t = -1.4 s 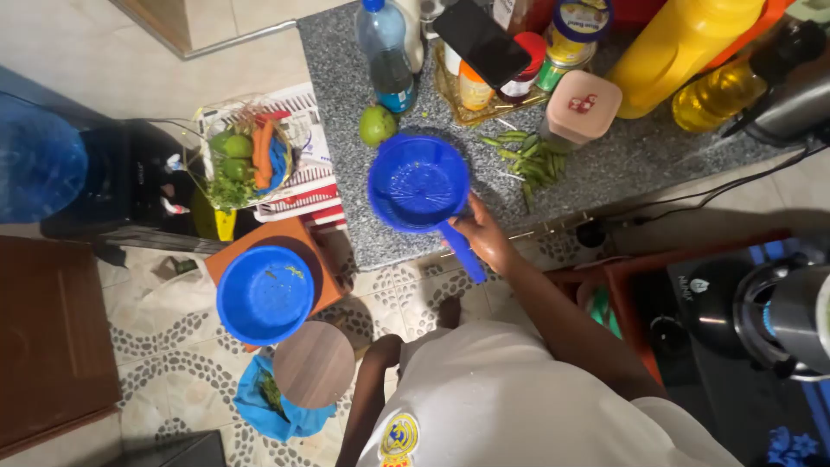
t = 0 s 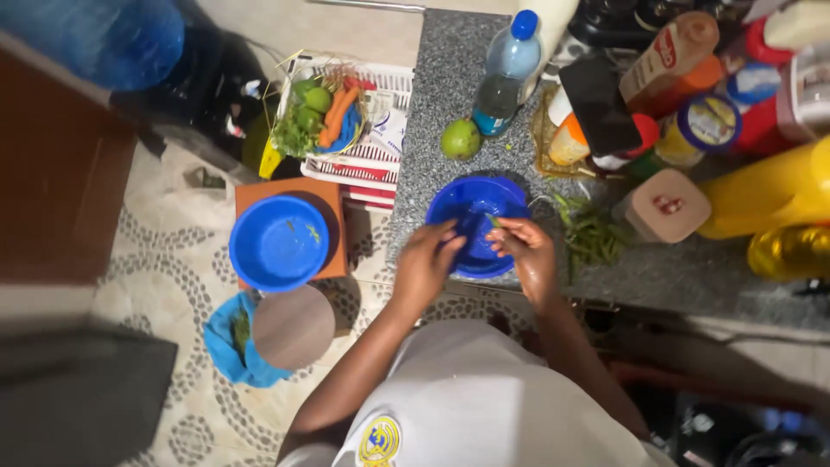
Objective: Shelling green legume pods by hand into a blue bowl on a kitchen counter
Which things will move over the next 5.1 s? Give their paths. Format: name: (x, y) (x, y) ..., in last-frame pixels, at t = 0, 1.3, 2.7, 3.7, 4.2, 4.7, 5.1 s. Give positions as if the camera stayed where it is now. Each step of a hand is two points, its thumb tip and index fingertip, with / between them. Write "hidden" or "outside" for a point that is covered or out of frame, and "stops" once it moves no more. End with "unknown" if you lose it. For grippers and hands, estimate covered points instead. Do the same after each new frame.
green pea pod: hidden hidden (551, 200) (490, 219) (486, 216) (496, 209) (487, 218)
left hand: (464, 241)/(456, 221) (474, 218)/(475, 218) (469, 219)/(478, 204) (489, 217)/(493, 214) (480, 213)/(484, 209) (488, 216)/(492, 214) (482, 201)/(489, 218)
right hand: (496, 232)/(499, 221) (479, 225)/(480, 212) (543, 215)/(552, 205) (492, 235)/(491, 224) (496, 216)/(489, 224) (492, 216)/(495, 218) (489, 220)/(496, 213)

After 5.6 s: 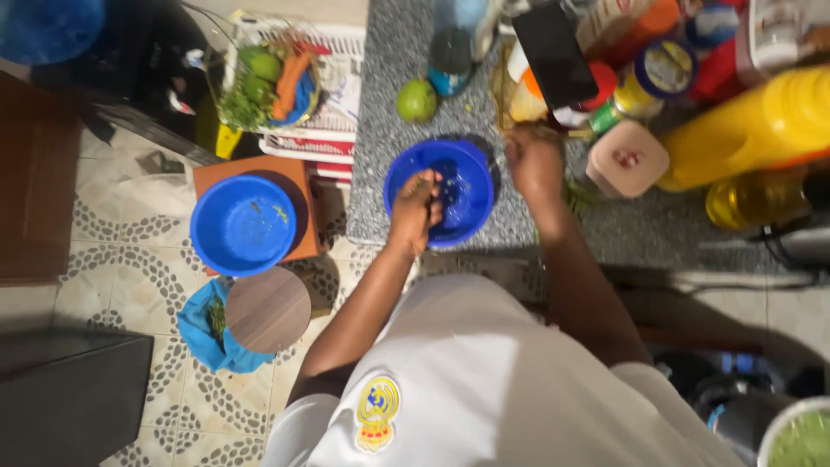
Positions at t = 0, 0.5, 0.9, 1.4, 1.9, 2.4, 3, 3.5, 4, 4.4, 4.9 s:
round green fruit: (416, 100) (400, 95) (408, 67) (418, 29) stops
bunch of empty green pod husks: hidden hidden hidden hidden hidden hidden hidden hidden (434, 172) (442, 186) (442, 184)
green pea pod: hidden hidden hidden hidden hidden (473, 167) (456, 189) (448, 174) hidden hidden hidden
left hand: (428, 173)/(438, 179) (406, 192)/(415, 200) (379, 189)/(387, 197) (381, 174)/(407, 190) (455, 179)/(468, 185) (475, 175)/(478, 167) (453, 179)/(458, 177) (443, 176)/(449, 173) (425, 159)/(434, 161) (435, 161)/(447, 163) (471, 171)/(470, 166)
right hand: (501, 139)/(504, 130) (395, 97)/(392, 96) (385, 28)/(388, 14) (394, 103)/(398, 74) (530, 165)/(535, 157) (473, 187)/(474, 172) (457, 181)/(457, 182) (453, 173)/(452, 172) (512, 177)/(503, 167) (555, 185)/(556, 171) (468, 192)/(464, 182)

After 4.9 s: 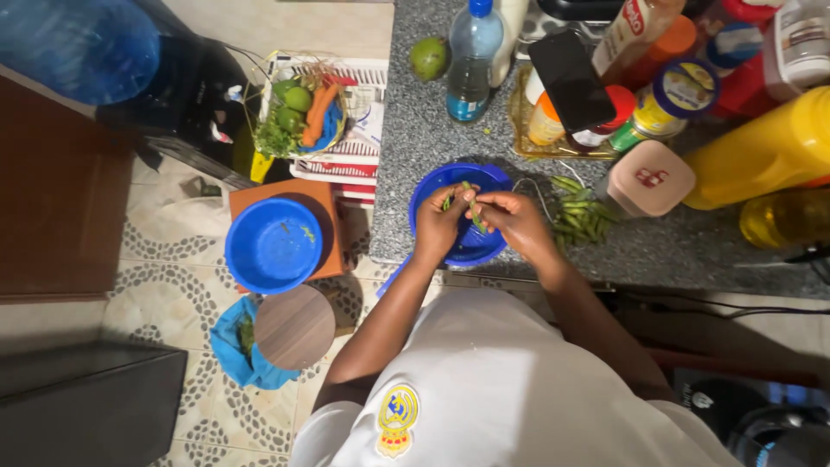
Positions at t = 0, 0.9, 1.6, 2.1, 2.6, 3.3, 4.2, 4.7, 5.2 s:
bunch of empty green pod husks: (447, 202) (447, 187) (452, 196) (445, 195) (437, 194) (442, 199) (449, 223) (465, 204) (467, 203)
green pea pod: (472, 208) (463, 186) (471, 189) (467, 192) (464, 193) hidden hidden hidden hidden
green pea pod: hidden hidden hidden hidden hidden hidden hidden (547, 181) (489, 190)
left hand: (475, 190)/(474, 185) (460, 188)/(454, 173) (464, 197)/(464, 187) (465, 195)/(462, 190) (460, 178)/(462, 175) (470, 197)/(464, 191) (449, 184)/(458, 197) (488, 199)/(492, 201) (496, 207)/(493, 190)
right hand: (475, 211)/(471, 200) (467, 191)/(469, 195) (471, 192)/(469, 186) (469, 196)/(468, 192) (464, 204)/(473, 191) (463, 207)/(459, 204) (541, 197)/(549, 184) (544, 189)/(548, 176) (504, 187)/(504, 180)

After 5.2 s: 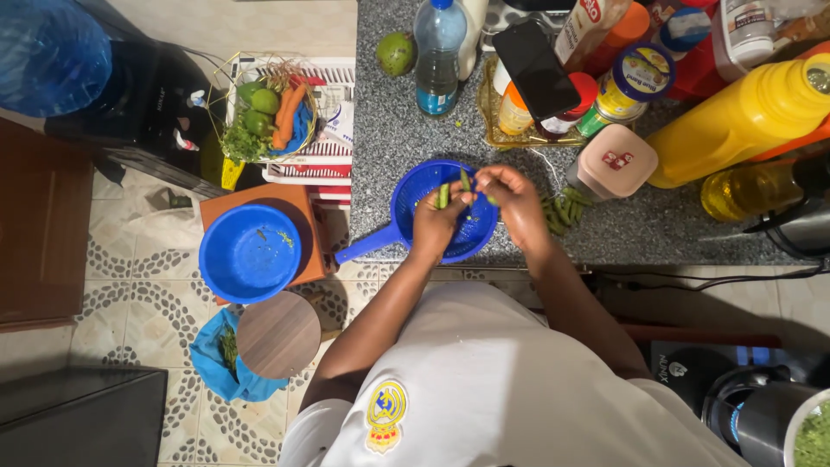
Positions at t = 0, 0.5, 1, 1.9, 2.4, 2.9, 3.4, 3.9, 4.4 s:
bunch of empty green pod husks: (444, 196) (425, 197) (445, 203) (437, 204) (431, 191) (439, 201) (418, 196) (432, 208) (428, 197)
green pea pod: (464, 182) (446, 178) (468, 190) (456, 193) (446, 179) hidden hidden hidden hidden
green pea pod: hidden hidden (495, 194) (471, 189) (462, 193) (470, 188) (456, 205) (452, 208) (444, 198)
left hand: (472, 198)/(468, 181) (452, 194)/(450, 183) (469, 204)/(466, 195) (452, 208)/(455, 207) (443, 189)/(442, 185) (457, 208)/(451, 189) (445, 189)/(447, 191) (454, 200)/(457, 191) (452, 195)/(444, 191)
right hand: (478, 177)/(477, 171) (520, 170)/(521, 165) (470, 198)/(471, 184) (458, 199)/(462, 204) (454, 201)/(463, 196) (456, 189)/(451, 171) (453, 212)/(455, 165) (451, 219)/(451, 216) (450, 208)/(449, 219)

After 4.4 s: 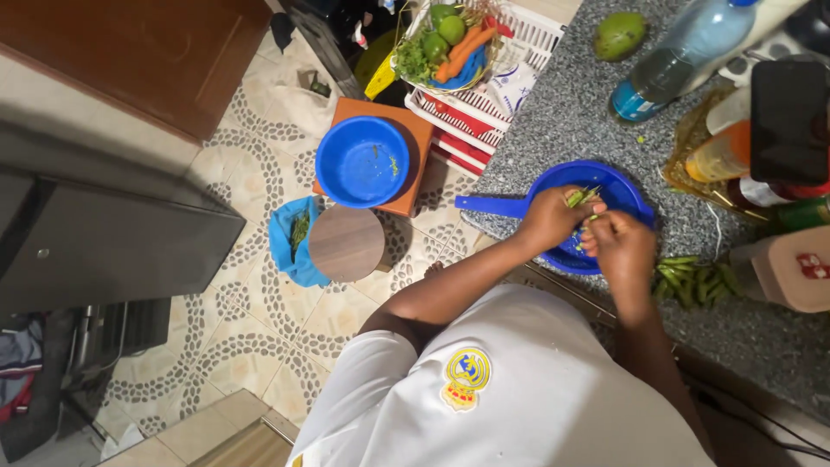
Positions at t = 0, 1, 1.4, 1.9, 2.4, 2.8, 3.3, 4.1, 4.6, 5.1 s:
bunch of empty green pod husks: (576, 198) (563, 189) (564, 189) (576, 207) (582, 206) (567, 188) (574, 187) (576, 182) (561, 183) (572, 189)
green pea pod: hidden hidden hidden hidden (664, 227) (600, 212) (604, 210) (601, 212) (598, 201) (595, 189)
left hand: (604, 209)/(596, 201) (579, 184)/(581, 180) (577, 168)/(587, 176) (596, 180)/(595, 194) (603, 191)/(618, 185) (592, 180)/(606, 170) (615, 199)/(613, 187) (610, 189)/(607, 188) (586, 194)/(592, 192) (596, 192)/(597, 190)
right hand: (593, 221)/(585, 230) (586, 218)/(594, 201) (676, 247)/(677, 236) (682, 262)/(683, 247) (640, 230)/(647, 214) (577, 220)/(596, 204) (595, 214)/(610, 194) (616, 201)/(598, 208) (586, 192)/(576, 202) (598, 196)/(587, 201)

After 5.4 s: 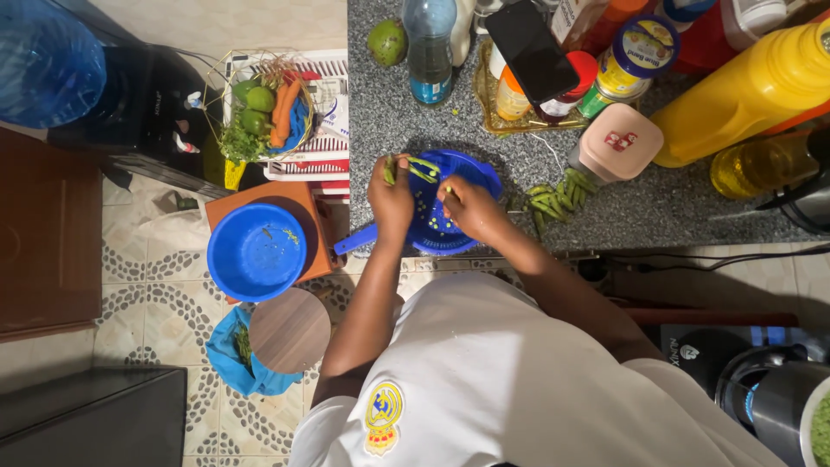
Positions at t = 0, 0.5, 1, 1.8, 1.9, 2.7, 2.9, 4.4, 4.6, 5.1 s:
bunch of empty green pod husks: (392, 173) (401, 179) (401, 187) (412, 201) (411, 201) (403, 206) (408, 192) (423, 191) (424, 192) (413, 194)
left hand: (403, 159)/(406, 156) (417, 164)/(419, 162) (398, 168)/(407, 168) (416, 175)/(419, 190) (415, 176)/(417, 192) (420, 178)/(416, 184) (431, 184)/(430, 185) (440, 183)/(437, 181) (436, 184)/(438, 180) (431, 180)/(437, 174)
right hand: (443, 195)/(438, 197) (441, 187)/(446, 182) (505, 151)/(492, 142) (500, 146)/(510, 142) (495, 150)/(497, 142) (450, 144)/(444, 144) (459, 135)/(459, 125) (450, 183)/(449, 175) (456, 181)/(443, 173) (453, 190)/(448, 170)

